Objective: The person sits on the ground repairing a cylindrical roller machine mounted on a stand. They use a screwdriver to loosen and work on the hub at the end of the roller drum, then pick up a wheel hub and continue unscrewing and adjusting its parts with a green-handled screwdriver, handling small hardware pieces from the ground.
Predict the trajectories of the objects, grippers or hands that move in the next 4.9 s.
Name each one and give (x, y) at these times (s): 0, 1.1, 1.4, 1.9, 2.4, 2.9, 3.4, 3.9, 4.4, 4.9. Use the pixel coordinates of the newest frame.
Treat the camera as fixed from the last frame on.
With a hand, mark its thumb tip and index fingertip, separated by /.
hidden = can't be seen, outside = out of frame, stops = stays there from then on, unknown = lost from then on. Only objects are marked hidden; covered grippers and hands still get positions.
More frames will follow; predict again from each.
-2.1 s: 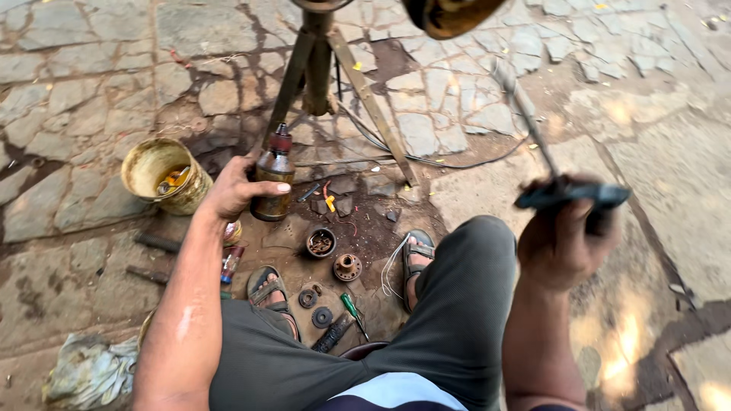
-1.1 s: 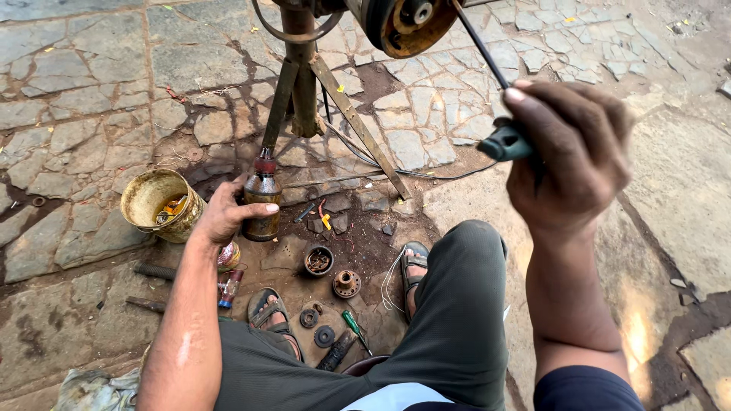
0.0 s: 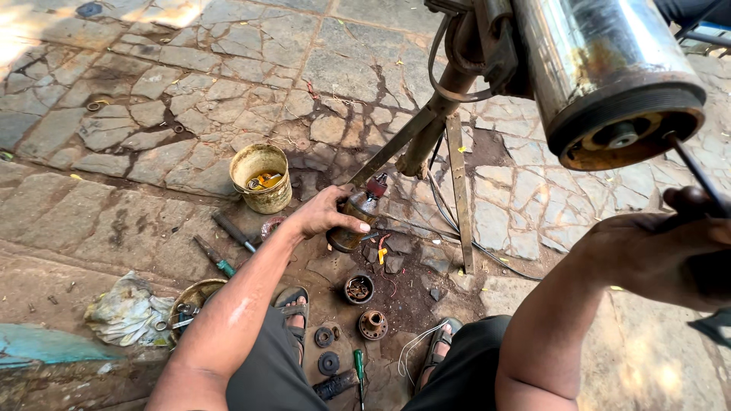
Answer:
green T-handle screwdriver: (717, 217) (651, 312) (500, 370) (378, 390) (416, 330) (415, 311) (408, 290) (407, 287) (469, 392) outside
brown oil bottle with red cap: (355, 217) (353, 217) (358, 219) (348, 226) (336, 233) (308, 228) (325, 267) stops
right hand: outside/(725, 222) (645, 260)/(706, 228) (598, 309)/(574, 283) (414, 291)/(402, 306) (387, 348)/(401, 332) (405, 319)/(410, 308) (417, 291)/(426, 290) (427, 299)/(435, 283) (468, 363)/(489, 340) (535, 381)/(566, 371)

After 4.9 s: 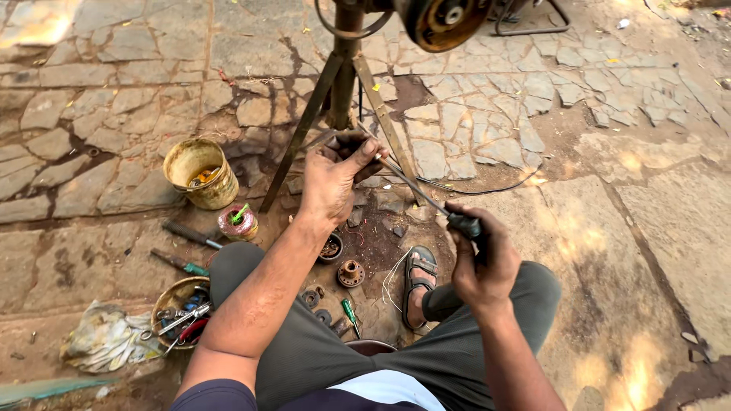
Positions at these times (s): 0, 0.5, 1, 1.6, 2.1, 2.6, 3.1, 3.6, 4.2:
green T-handle screwdriver: (457, 220) (539, 156) (557, 143) (572, 103) (503, 109) (501, 94) (496, 104) (504, 99) (504, 93)
left hand: (370, 143)/(368, 138) (469, 72)/(485, 65) (431, 70)/(438, 78) (441, 57)/(444, 63) (459, 58)/(477, 58) (460, 56)/(481, 50) (482, 47)/(487, 60) (471, 46)/(480, 49) (471, 43)/(478, 46)
right hand: (455, 230)/(469, 210) (503, 160)/(541, 134) (475, 137)/(459, 109) (521, 131)/(539, 110) (546, 84)/(518, 134) (514, 99)/(556, 97) (509, 122)/(576, 70) (541, 92)/(557, 71) (517, 100)/(575, 60)

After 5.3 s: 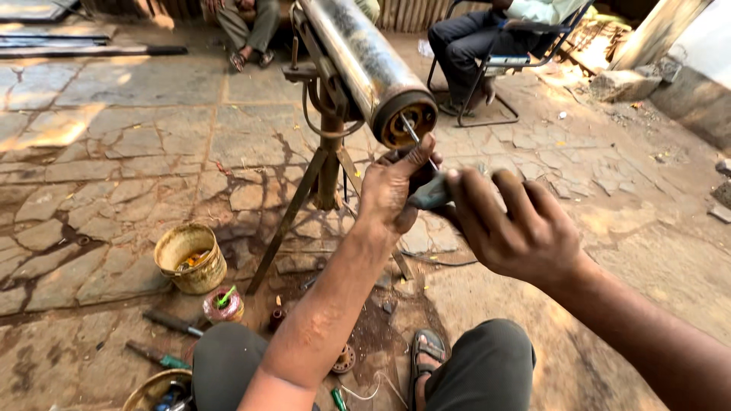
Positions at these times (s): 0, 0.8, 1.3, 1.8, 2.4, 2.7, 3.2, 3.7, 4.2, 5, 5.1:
green T-handle screwdriver: (436, 188) (444, 160) (444, 166) (434, 181) (420, 185) (437, 183) (421, 176) (445, 181) (425, 187) (464, 188) (466, 187)
left hand: (424, 144)/(427, 148) (412, 136)/(424, 134) (418, 138)/(421, 144) (410, 142)/(421, 139) (410, 142)/(423, 141) (350, 108)/(373, 133) (395, 35)/(413, 80) (398, 37)/(411, 79) (400, 34)/(414, 77) (394, 37)/(415, 82) (394, 37)/(414, 81)
right hand: (443, 210)/(457, 176) (450, 179)/(463, 185) (454, 207)/(439, 175) (423, 215)/(467, 160) (414, 216)/(457, 172) (433, 180)/(454, 157) (418, 209)/(406, 186) (425, 187)/(446, 160) (401, 192)/(421, 166) (460, 203)/(454, 180) (461, 202)/(459, 177)

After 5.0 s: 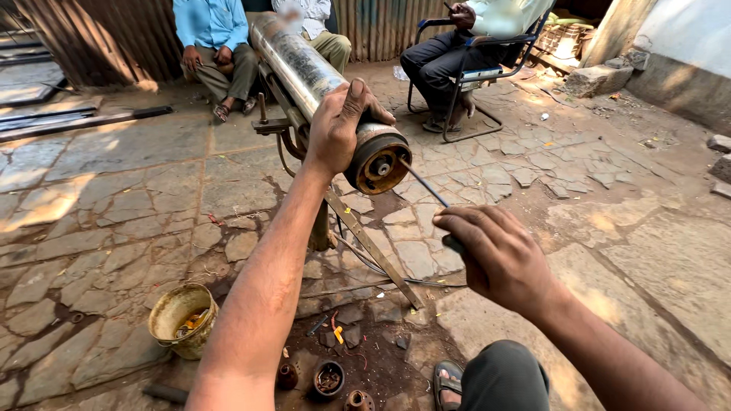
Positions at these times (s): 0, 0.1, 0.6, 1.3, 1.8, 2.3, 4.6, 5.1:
green T-handle screwdriver: (455, 226) (457, 224) (453, 219) (467, 221) (469, 226) (468, 214) hidden (461, 264)
left hand: (356, 85)/(387, 121) (356, 85)/(387, 121) (420, 181)/(431, 161) (421, 177)/(432, 155) (419, 176)/(419, 166) (417, 170)/(421, 146) unknown
right hand: (454, 241)/(443, 219) (455, 239)/(448, 216) (453, 221)/(449, 185) (475, 226)/(491, 200) (463, 248)/(491, 210) (461, 234)/(499, 193) (375, 365)/(382, 343) (442, 275)/(461, 248)

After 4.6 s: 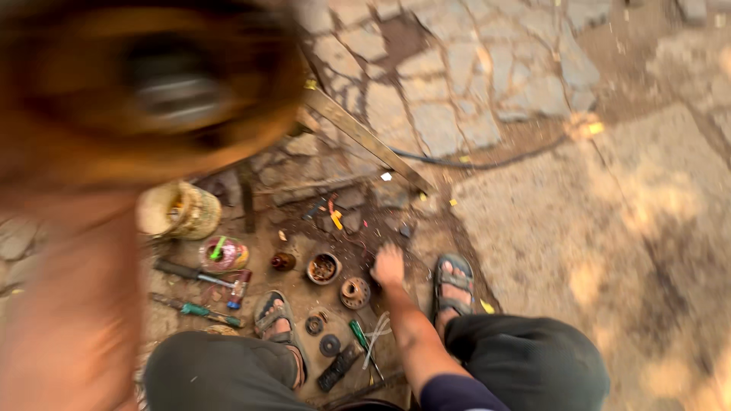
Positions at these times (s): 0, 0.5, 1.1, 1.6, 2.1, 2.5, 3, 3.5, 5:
green T-handle screwdriver: hidden (466, 247) (541, 249) (536, 214) (592, 279) (554, 227) (590, 211) (556, 231) (596, 189)
right hand: (366, 264)/(378, 240) (425, 267)/(476, 209) (464, 294)/(536, 212) (571, 280)/(562, 209) unknown

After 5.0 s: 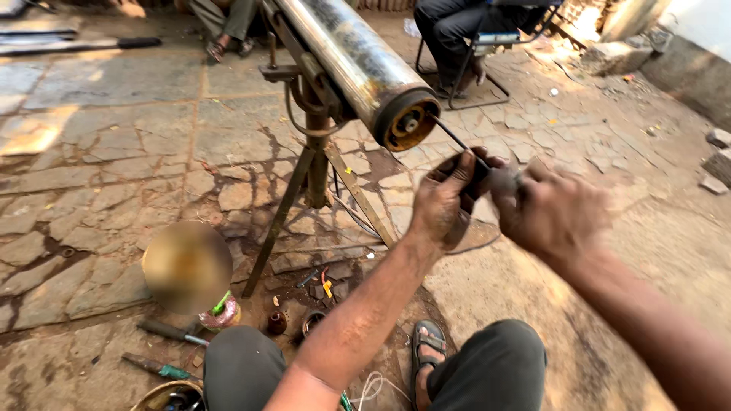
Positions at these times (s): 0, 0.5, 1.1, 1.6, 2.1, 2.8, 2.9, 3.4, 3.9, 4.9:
green T-handle screwdriver: (503, 180) (489, 173) (493, 172) (487, 170) (488, 178) (489, 166) (492, 171) (476, 173) (479, 166) (486, 167)
left hand: (466, 159)/(482, 154) (464, 149)/(481, 151) (464, 149)/(480, 152) (461, 144)/(474, 150) (463, 145)/(478, 149) (463, 146)/(474, 146) (465, 148)/(475, 150) (459, 144)/(478, 148) (461, 148)/(474, 148) (406, 182)/(431, 193)
right hand: (485, 175)/(522, 187) (479, 184)/(531, 172) (475, 193)/(534, 145) (479, 193)/(525, 165) (479, 203)/(532, 156) (500, 163)/(506, 186) (515, 166)/(513, 189) (485, 165)/(483, 186) (466, 180)/(518, 161) (485, 158)/(494, 157)

